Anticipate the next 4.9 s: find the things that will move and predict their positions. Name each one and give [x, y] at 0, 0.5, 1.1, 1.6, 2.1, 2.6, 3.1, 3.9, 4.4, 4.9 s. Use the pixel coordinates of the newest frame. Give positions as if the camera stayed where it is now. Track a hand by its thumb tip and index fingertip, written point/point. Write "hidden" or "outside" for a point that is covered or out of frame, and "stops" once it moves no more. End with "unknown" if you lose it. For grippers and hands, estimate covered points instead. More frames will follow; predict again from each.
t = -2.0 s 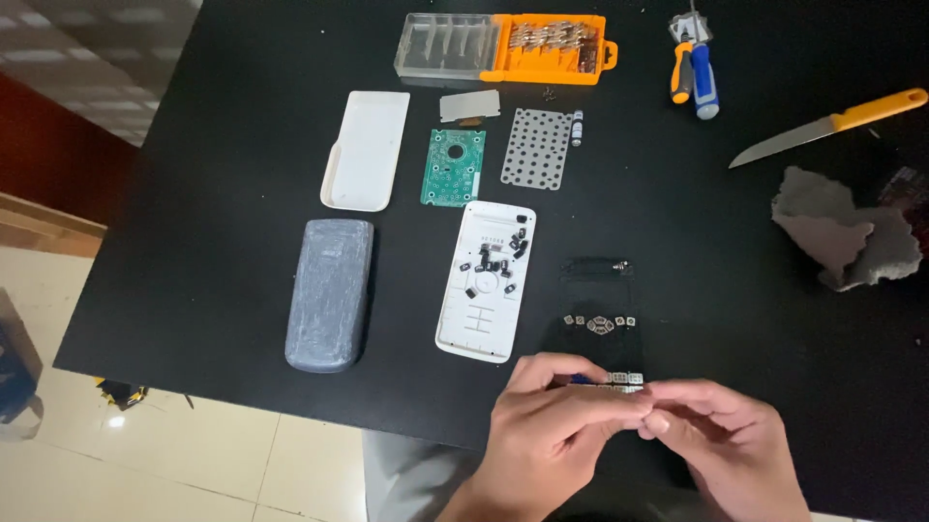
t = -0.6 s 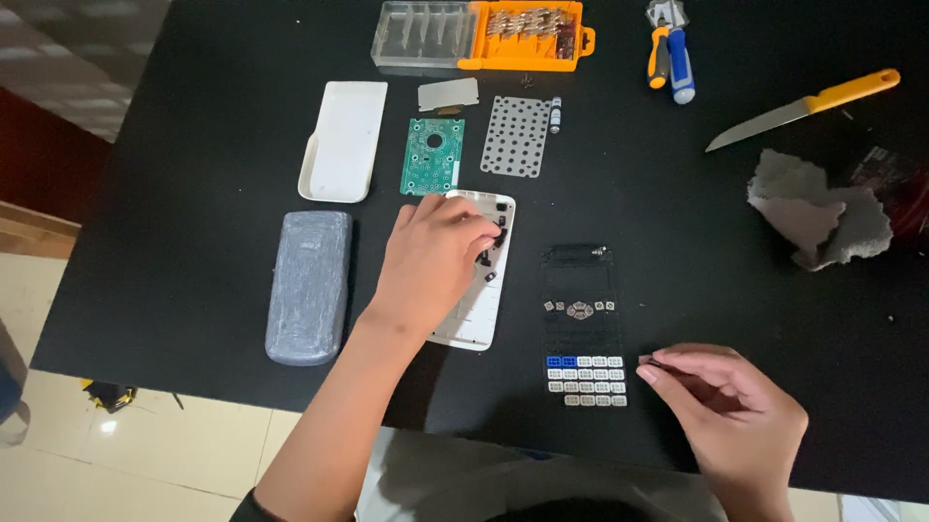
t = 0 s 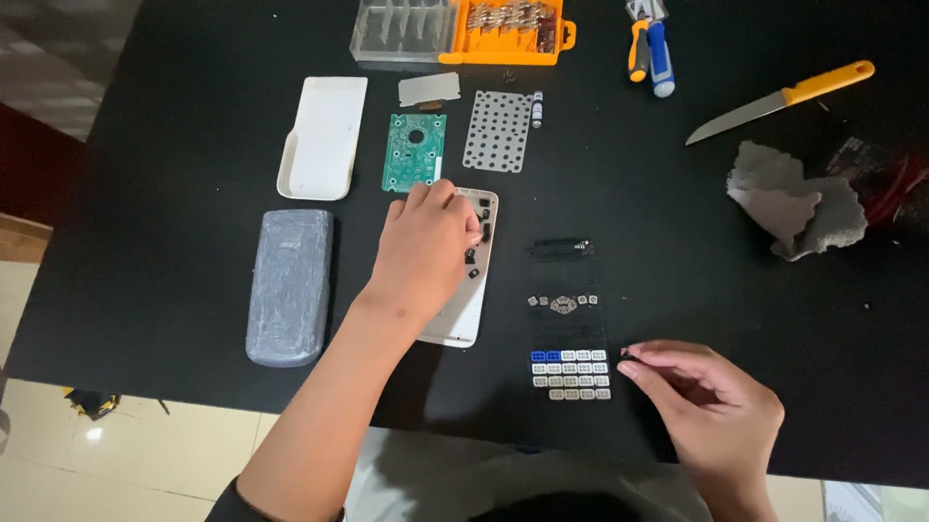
small black calculator key: [626, 351] [626, 357] [603, 338] [584, 332] [560, 326] [558, 326] hidden hidden hidden hidden
small black calculator key: hidden hidden hidden hidden hidden hidden hidden [541, 400] [547, 408] [543, 332]
left hand: [462, 234]/[466, 236] [444, 249]/[446, 252] [497, 369]/[495, 367] [494, 371]/[495, 357] [481, 359]/[499, 354] [482, 363]/[500, 356] [487, 364]/[503, 356] [543, 398]/[532, 398] [543, 401]/[537, 399] [476, 378]/[459, 367]
right hand: [623, 365]/[639, 359] [621, 367]/[637, 362] [603, 344]/[613, 331] [588, 339]/[590, 327] [567, 332]/[561, 324] [565, 331]/[563, 320] [571, 330]/[571, 316] [549, 411]/[542, 385] [554, 413]/[557, 395] [553, 339]/[547, 323]

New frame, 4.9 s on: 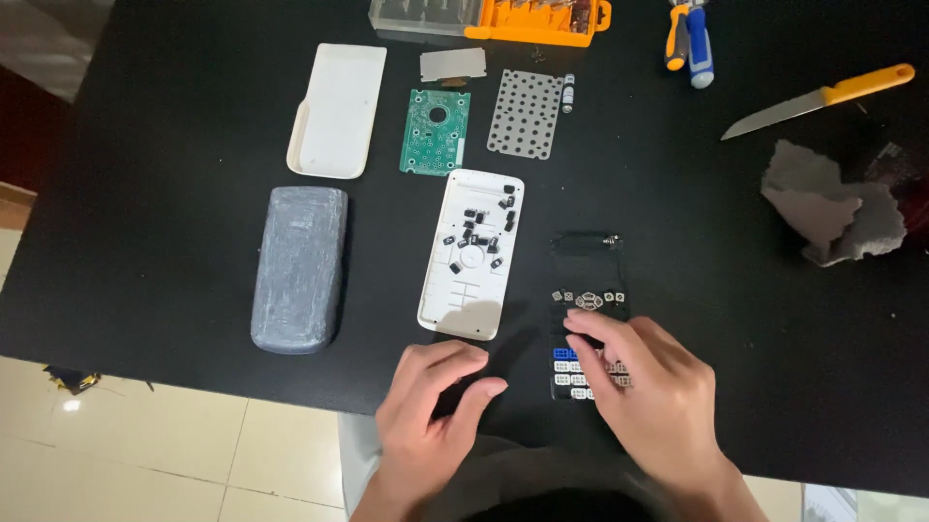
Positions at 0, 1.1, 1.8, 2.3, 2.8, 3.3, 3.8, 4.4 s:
left hand: [497, 376]/[481, 363] [496, 375]/[485, 365] [495, 373]/[486, 367] [494, 371]/[490, 368] [478, 276]/[481, 255] [481, 234]/[513, 219] [475, 235]/[496, 239] [466, 242]/[493, 234]
right hand: [577, 338]/[573, 321] [564, 326]/[566, 307] [560, 324]/[561, 301] [570, 325]/[589, 304] [680, 326]/[693, 315] [678, 322]/[689, 315] stops

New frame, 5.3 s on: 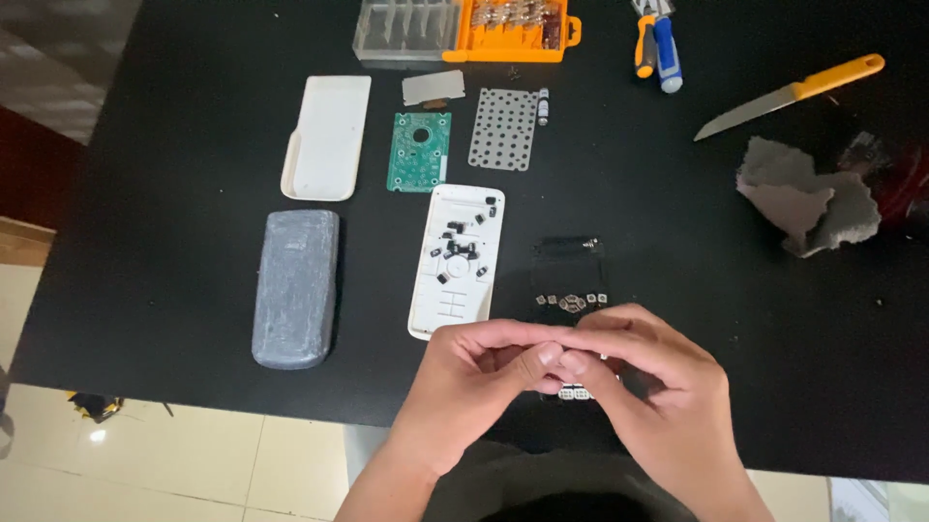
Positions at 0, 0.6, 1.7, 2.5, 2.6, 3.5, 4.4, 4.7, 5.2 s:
small black calculator key: hidden [577, 354] [578, 376] [524, 339] [518, 336] [544, 326] [560, 328] [561, 336] [548, 319]
small black calculator key: hidden [592, 340] [608, 382] [669, 344] [669, 343] [658, 345] stops
left hand: [558, 355]/[569, 335] [580, 370]/[580, 341] [571, 378]/[584, 370] [512, 354]/[513, 344] [509, 347]/[513, 335] [534, 331]/[535, 325] [557, 337]/[549, 324] [560, 342]/[549, 329] [535, 326]/[548, 313]
right hand: [565, 358]/[555, 339] [591, 351]/[593, 337] [590, 399]/[609, 381] [654, 350]/[673, 340] [654, 349]/[674, 341] [644, 355]/[663, 347] [643, 353]/[659, 350] stops

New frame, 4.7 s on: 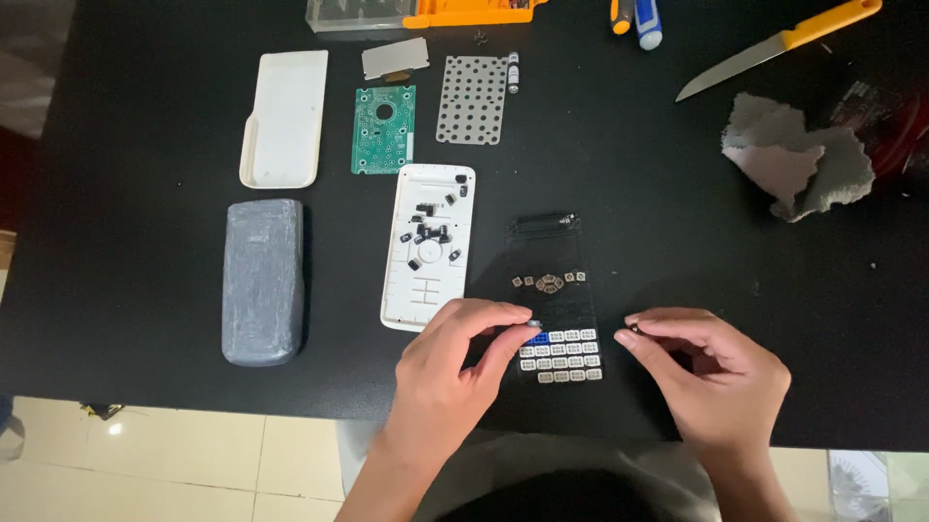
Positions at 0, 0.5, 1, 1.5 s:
small black calculator key: [533, 323] [521, 305] stops
left hand: [532, 329]/[519, 317] [508, 312]/[519, 299] stops

